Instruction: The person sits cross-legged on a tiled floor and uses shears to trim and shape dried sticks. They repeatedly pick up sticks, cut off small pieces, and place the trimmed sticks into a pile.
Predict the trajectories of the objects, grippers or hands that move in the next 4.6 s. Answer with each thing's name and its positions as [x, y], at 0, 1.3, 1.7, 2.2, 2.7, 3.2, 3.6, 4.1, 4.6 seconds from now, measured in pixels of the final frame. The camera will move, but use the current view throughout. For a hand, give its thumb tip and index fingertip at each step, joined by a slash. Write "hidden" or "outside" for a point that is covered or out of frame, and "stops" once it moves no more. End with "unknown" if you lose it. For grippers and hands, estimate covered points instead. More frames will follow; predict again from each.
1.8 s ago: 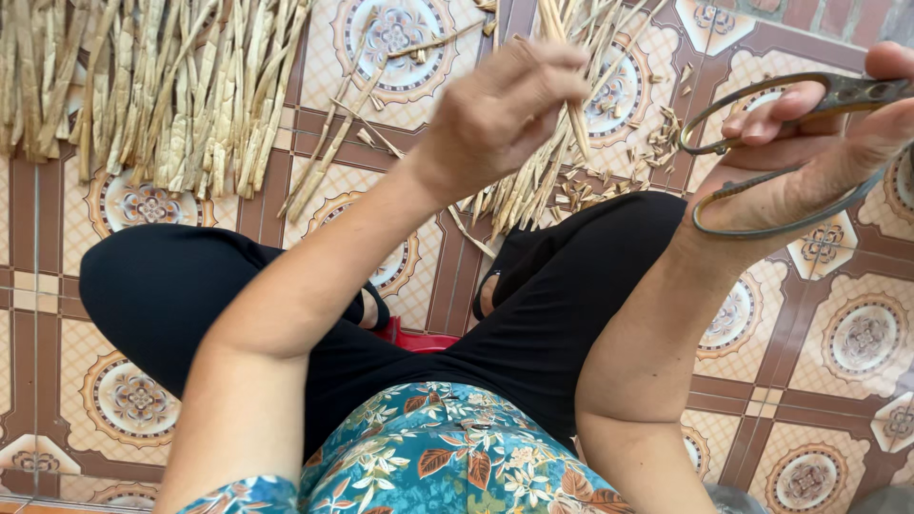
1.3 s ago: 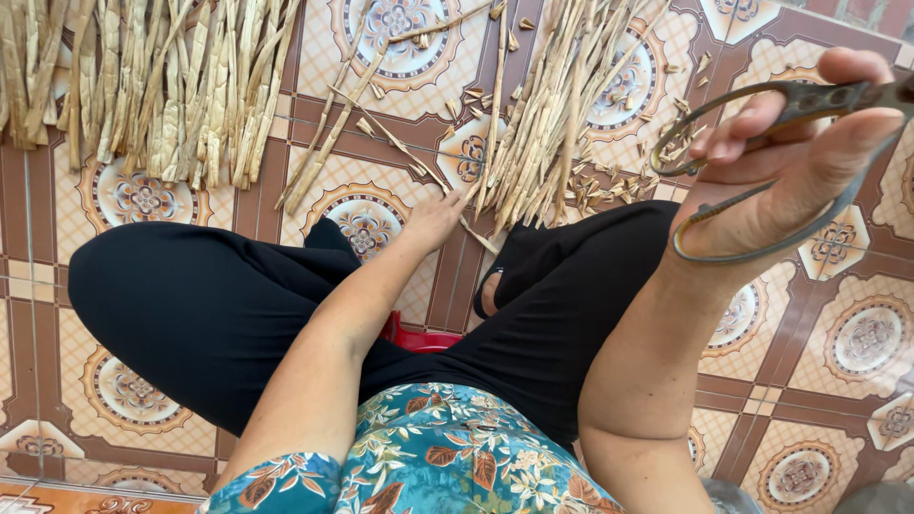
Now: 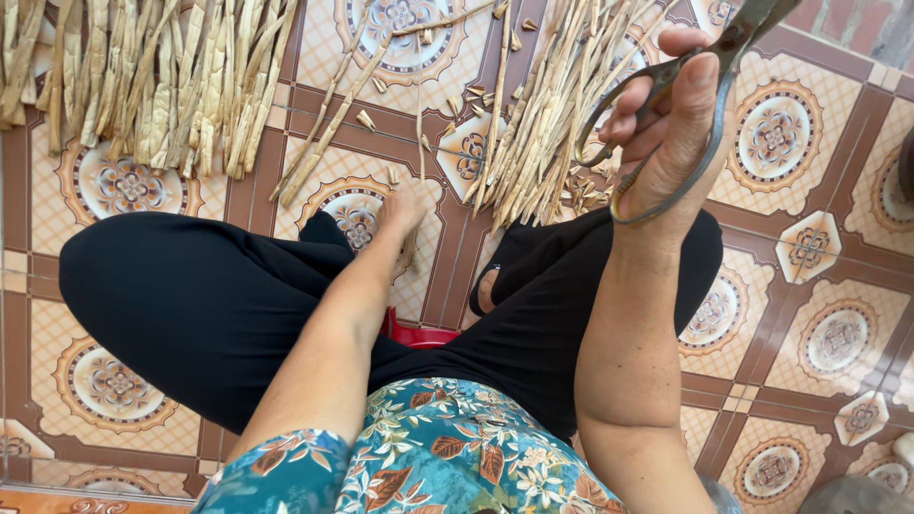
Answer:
large metal shears: [714, 60] [819, 75] [828, 79] [716, 44] [656, 71] [653, 99] [609, 154] [495, 185] [475, 199]
thin dried stick: [421, 171] [495, 104] hidden hidden hidden hidden hidden hidden hidden
long bent dried stick: [350, 100] [350, 100] [350, 100] [360, 115] outside [288, 148] hidden [336, 483] [349, 500]
left hand: [421, 197]/[417, 199] [490, 25]/[499, 9] [427, 125]/[415, 100] [325, 167]/[313, 161] outside [450, 130]/[439, 121] [490, 184]/[484, 146] [434, 188]/[423, 152] [423, 202]/[404, 178]
right hand: [721, 67]/[668, 55] [728, 77]/[770, 50] [760, 88]/[782, 72] [657, 57]/[677, 39] [590, 88]/[621, 54] [568, 112]/[612, 79] [515, 198]/[561, 133] [426, 250]/[496, 154] [414, 274]/[467, 169]

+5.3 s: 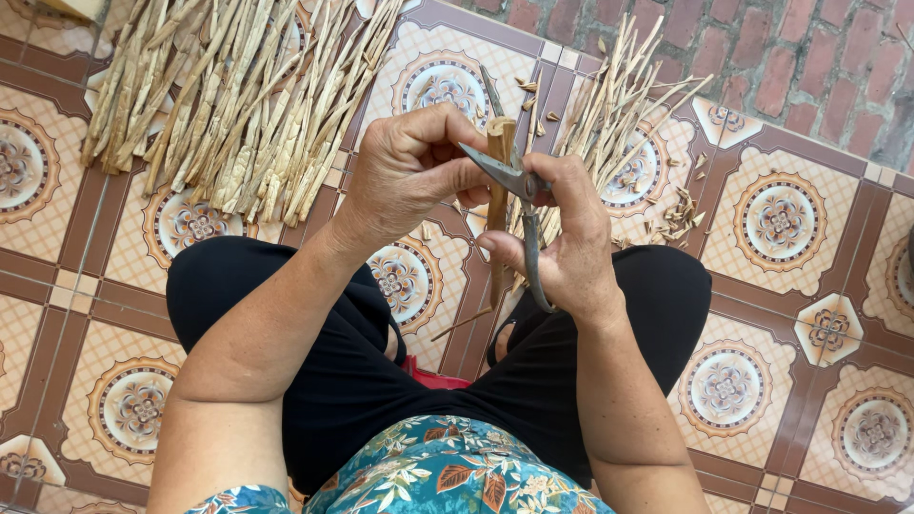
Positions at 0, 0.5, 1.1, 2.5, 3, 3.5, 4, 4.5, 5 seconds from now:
large metal shears: [526, 186] [525, 180] [584, 176] [714, 101] [671, 120] [614, 127] [545, 160] [513, 168] [513, 164]
long bent dried stick: [497, 214] [509, 224] [459, 160] hidden hidden hidden hidden hidden hidden
slender tapered dried stick: hidden hidden hidden [408, 140] [527, 78] [414, 154] [478, 169] [463, 163] [486, 178]
left hand: [486, 164]/[483, 158] [492, 161]/[489, 161] [462, 100]/[452, 102] [410, 163]/[399, 167] [510, 84]/[520, 84] [526, 175]/[521, 150] [491, 151]/[497, 132] [481, 151]/[466, 140] [477, 145]/[476, 135]
right hand: [474, 244]/[523, 166] [476, 227]/[523, 171] [539, 187]/[562, 155] [698, 106]/[681, 109] [603, 136]/[636, 114] [550, 150]/[579, 117] [493, 200]/[532, 139] [471, 208]/[507, 150] [463, 212]/[508, 145]

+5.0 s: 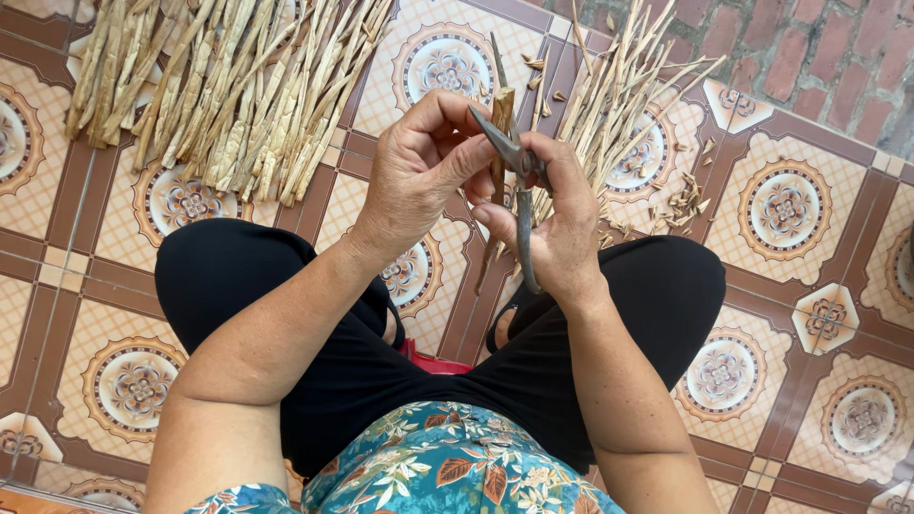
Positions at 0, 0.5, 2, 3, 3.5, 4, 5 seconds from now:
large metal shears: [521, 163] [518, 166] [765, 112] [734, 91] [694, 126] [588, 150] [769, 114]
long golden dried stick: hidden hidden hidden [353, 111] [424, 102] [506, 177] [501, 177]
left hand: [485, 143]/[484, 132] [485, 140]/[485, 140] [405, 159]/[408, 154] [346, 179]/[332, 164] [430, 177]/[428, 177] [527, 155]/[534, 144] [447, 226]/[445, 223]
right hand: [468, 211]/[517, 142] [465, 220]/[516, 153] [775, 135]/[747, 128] [722, 98]/[699, 99] [667, 130]/[662, 119] [534, 169]/[560, 118] [720, 126]/[733, 99]

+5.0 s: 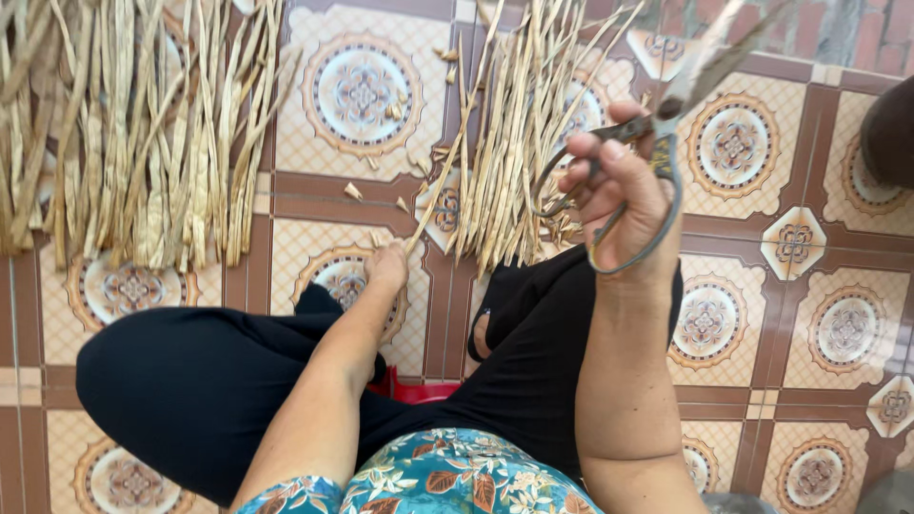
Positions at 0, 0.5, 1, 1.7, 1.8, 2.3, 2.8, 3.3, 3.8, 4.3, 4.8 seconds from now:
large metal shears: [661, 121] [640, 221] [293, 177] [262, 208] [255, 215] [387, 152] [376, 256] [370, 259] [350, 257] [356, 254] [372, 238]
long golden dried stick: [440, 186] [430, 126] [385, 129] [263, 136] [267, 127] [179, 229] [253, 272] [293, 333] [332, 322] [331, 320] [340, 314]
left hand: [400, 250]/[397, 247] [422, 136]/[442, 131] [223, 119]/[261, 161] [206, 154]/[268, 168] [200, 164]/[266, 175] [189, 308]/[206, 190] [270, 260]/[262, 240] [264, 288]/[261, 250] [292, 266]/[300, 254] [292, 261]/[301, 249] [297, 243]/[301, 223]
right hand: [614, 146]/[623, 108] [578, 165]/[596, 175] [731, 233]/[708, 188] [588, 267]/[594, 230] [451, 301]/[446, 256] [385, 250]/[394, 151] [368, 346]/[378, 232] [360, 351]/[370, 228] [340, 347]/[361, 237] [347, 327]/[362, 242] [364, 294]/[374, 221]

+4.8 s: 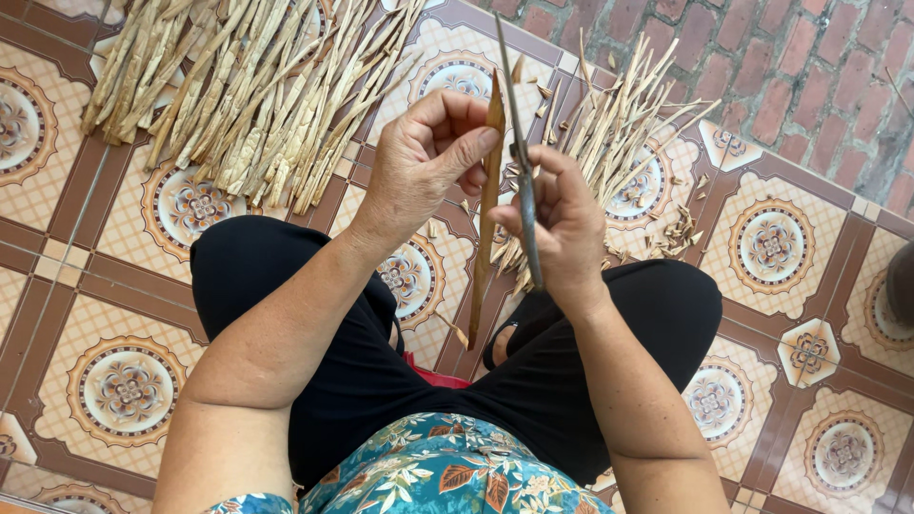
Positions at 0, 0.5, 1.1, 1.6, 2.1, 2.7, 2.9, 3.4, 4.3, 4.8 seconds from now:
large metal shears: [523, 164] [843, 173] [777, 189] [756, 128] [752, 96] [704, 106] [614, 138] [529, 163] [516, 165] [517, 167]
long golden dried stick: [490, 207] [632, 124] hidden hidden hidden hidden hidden hidden hidden hidden
tan dried stick: hidden hidden hidden hidden [371, 133] [429, 61] [452, 106] [483, 184] [489, 196] [489, 195]
wide-ended dried stick: hidden hidden hidden hidden [386, 109] [483, 49] stops
left hand: [490, 133]/[493, 122] [623, 184]/[637, 174] [412, 177]/[418, 172] [330, 181]/[318, 171] [370, 175]/[366, 166] [411, 73]/[432, 65] [463, 108]/[470, 86] [490, 151]/[507, 141] [489, 158]/[489, 152] [491, 154]/[495, 146]
right hand: [497, 209]/[527, 152] [876, 181]/[864, 137] [819, 179]/[781, 176] [782, 150]/[763, 135] [742, 121]/[715, 117] [696, 127]/[676, 114] [584, 163]/[597, 120] [488, 221]/[538, 142] [476, 231]/[525, 151] [482, 225]/[528, 164]

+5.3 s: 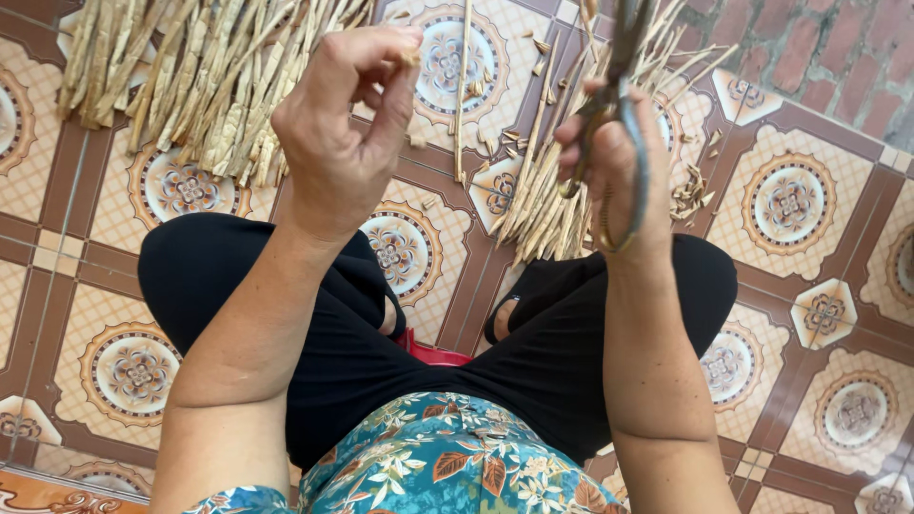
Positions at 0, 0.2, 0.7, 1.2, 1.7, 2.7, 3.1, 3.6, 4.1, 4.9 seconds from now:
large metal shears: [617, 97] [724, 80] [803, 56] [751, 39] [737, 56] [538, 137] [531, 133] [530, 137] [528, 137] [868, 83]
tan dried stick: [410, 60] [522, 63] [536, 150] hidden hidden hidden hidden hidden hidden hidden
wide-ended dried stick: [463, 83] [463, 83] [463, 83] [467, 61] [503, 4] [485, 168] [489, 181] [490, 177] [487, 176] [584, 68]
left hand: [420, 63]/[410, 51] [537, 120]/[538, 109] [517, 181]/[526, 175] [447, 175]/[451, 170] [550, 66]/[550, 53] [484, 95]/[495, 89] [484, 95]/[491, 96] [484, 88]/[489, 94] [486, 92]/[491, 97] [573, 138]/[573, 120]
right hand: [603, 121]/[594, 86] [728, 119]/[691, 84] [800, 107]/[760, 78] [744, 78]/[715, 56] [712, 114]/[703, 64] [485, 208]/[540, 115] [480, 208]/[532, 114] [486, 207]/[526, 116] [482, 198]/[527, 115] [858, 123]/[828, 73]

